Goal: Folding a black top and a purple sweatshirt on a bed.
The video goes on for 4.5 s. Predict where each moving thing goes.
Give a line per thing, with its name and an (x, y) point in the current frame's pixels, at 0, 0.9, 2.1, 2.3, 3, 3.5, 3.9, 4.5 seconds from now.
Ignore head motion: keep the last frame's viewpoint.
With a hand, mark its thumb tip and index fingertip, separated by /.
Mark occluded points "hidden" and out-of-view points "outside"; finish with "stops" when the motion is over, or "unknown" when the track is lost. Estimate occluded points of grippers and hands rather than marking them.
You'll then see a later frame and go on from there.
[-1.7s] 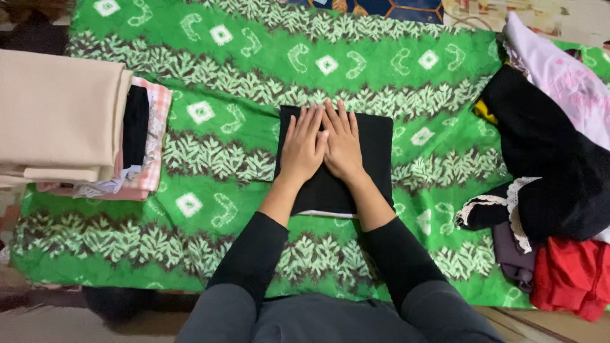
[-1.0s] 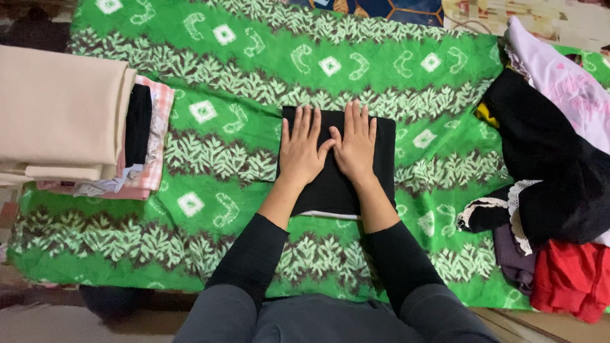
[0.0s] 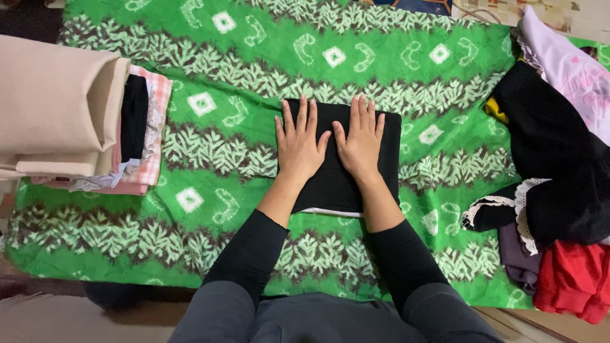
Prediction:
folded black top with plain white edge: (339, 156) (339, 156) (339, 156) (339, 156) (339, 156) (335, 168) (337, 162) (337, 162)
left hand: (328, 133)/(312, 101) (328, 132)/(310, 97) (332, 147)/(331, 115) (329, 146)/(330, 114) (320, 136)/(315, 107) (302, 136)/(283, 118) (309, 141)/(275, 99) (336, 151)/(324, 117)
right hand: (335, 123)/(358, 98) (393, 145)/(413, 127) (328, 141)/(342, 110) (325, 146)/(340, 115) (373, 133)/(396, 115) (378, 140)/(389, 131) (369, 141)/(403, 114) (336, 175)/(354, 146)

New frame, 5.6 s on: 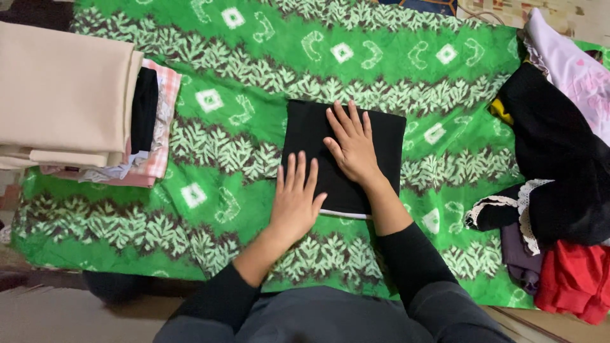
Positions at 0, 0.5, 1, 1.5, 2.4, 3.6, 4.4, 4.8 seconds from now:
folded black top with plain white edge: (343, 158) (343, 158) (343, 158) (345, 162) (344, 166) (171, 31) (164, 30) (164, 30)
black garment with white lace trim: (560, 167) (560, 167) (560, 167) (560, 167) (560, 167) (560, 167) (560, 167) (554, 152)
left hand: (325, 195)/(313, 160) (335, 140)/(324, 109) (335, 143)/(322, 109) (329, 140)/(322, 109) (325, 157)/(322, 131) (159, 49)/(129, 45) (340, 149)/(324, 106) (334, 157)/(321, 121)
right hand: (325, 140)/(328, 110) (333, 142)/(330, 110) (379, 126)/(399, 106) (386, 134)/(409, 111) (385, 139)/(409, 107) (385, 136)/(399, 114) (486, 113)/(498, 101) (549, 138)/(588, 129)

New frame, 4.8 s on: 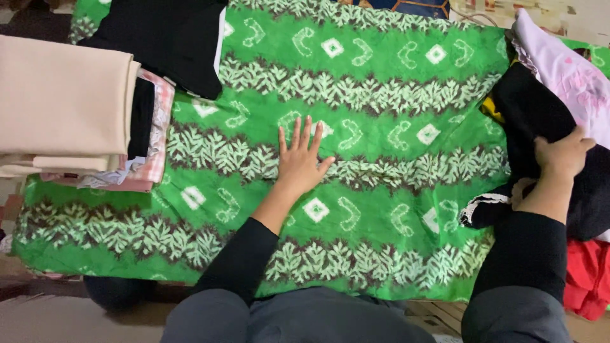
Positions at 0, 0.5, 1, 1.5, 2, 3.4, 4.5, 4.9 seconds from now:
black garment with white lace trim: (551, 148) (569, 159) (400, 155) (391, 151) (310, 141) (373, 29) (352, 119) (349, 119)
left hand: (332, 158)/(319, 122) (335, 158)/(327, 129) (309, 134)/(318, 131) (286, 128)/(291, 117) (205, 125)/(201, 108) (187, 28)/(203, 14) (266, 141)/(261, 117) (288, 139)/(286, 121)
right hand: (546, 134)/(585, 124) (547, 111)/(554, 107) (318, 177)/(316, 159) (345, 193)/(346, 169) (406, 188)/(404, 165) (597, 38)/(597, 18) (389, 180)/(382, 170) (387, 113)/(402, 100)

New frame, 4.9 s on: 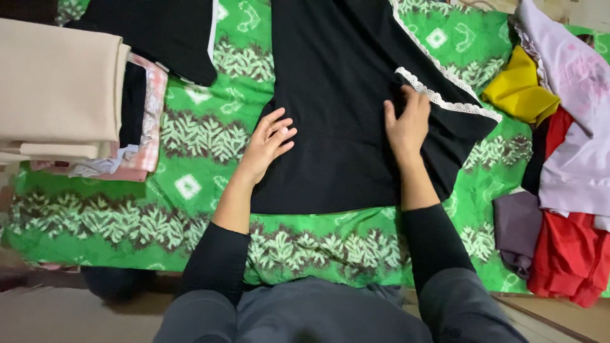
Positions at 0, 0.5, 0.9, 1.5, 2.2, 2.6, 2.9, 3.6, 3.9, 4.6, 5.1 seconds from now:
black garment with white lace trim: (348, 110) (351, 109) (342, 106) (341, 111) (344, 112) (379, 41) (415, 23) (346, 88) (346, 97) (352, 97) (352, 97)
left hand: (284, 129)/(283, 111) (266, 122)/(288, 121) (279, 169)/(266, 124) (264, 197)/(247, 179) (264, 205)/(244, 192) (262, 3)/outside (245, 9)/outside (254, 159)/(247, 133) (250, 179)/(246, 161) (322, 149)/(318, 115) (328, 148)/(313, 113)
right hand: (387, 104)/(402, 90) (324, 178)/(318, 163) (410, 137)/(428, 128) (418, 176)/(430, 169) (431, 206)/(438, 175) (537, 49)/(533, 31) (588, 78)/(581, 60) (448, 181)/(451, 172) (449, 193)/(456, 186) (303, 151)/(314, 116) (389, 160)/(415, 135)

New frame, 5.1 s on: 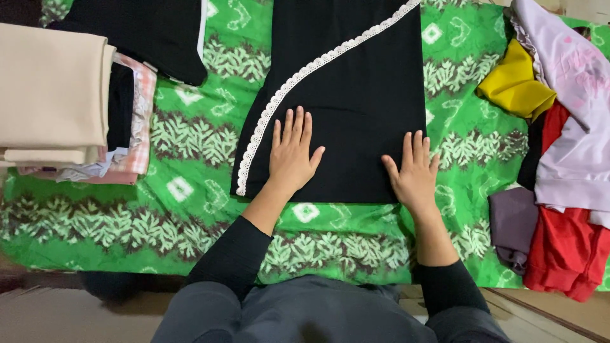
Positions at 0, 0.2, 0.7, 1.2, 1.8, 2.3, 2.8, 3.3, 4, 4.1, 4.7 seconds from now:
left hand: (322, 147)/(306, 113) (324, 149)/(308, 113) (326, 152)/(311, 115) (332, 153)/(312, 113) (308, 138)/(292, 103) (309, 138)/(291, 102) (308, 140)/(293, 104) (273, 163)/(251, 127) (301, 141)/(290, 108) (289, 139)/(277, 104) (260, 172)/(234, 145)
right hand: (383, 157)/(409, 133) (338, 134)/(355, 99) (382, 79)/(405, 50) (390, 117)/(414, 90) (327, 148)/(336, 114) (378, 144)/(401, 111) (320, 136)/(328, 104) stops

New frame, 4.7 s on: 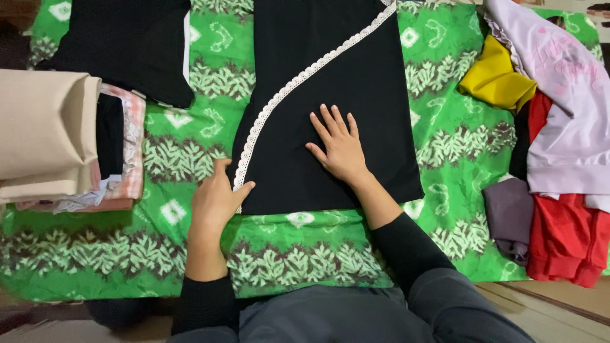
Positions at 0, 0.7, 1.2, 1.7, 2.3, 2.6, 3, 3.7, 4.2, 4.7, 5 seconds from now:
black garment with white lace trim: (330, 103) (333, 103) (334, 104) (334, 104) (334, 104) (335, 108) (339, 105) (337, 111) (343, 111) (349, 119) (337, 122)
left hand: (251, 185)/(224, 161) (296, 166)/(286, 143) (303, 168)/(292, 137) (269, 146)/(268, 117) (270, 49)/(262, 48) (271, 20)/(270, 18) (277, 14)/(276, 9) (260, 5)/(261, 22) outside (294, 69)/(295, 66) (297, 109)/(303, 101)
right hand: (307, 145)/(312, 114) (306, 147)/(311, 115) (299, 150)/(303, 117) (277, 178)/(275, 141) (277, 181)/(268, 153) (278, 182)/(268, 153) (279, 182)/(270, 153) (277, 186)/(268, 156) (279, 184)/(269, 155) (288, 174)/(278, 154) (360, 83)/(355, 77)

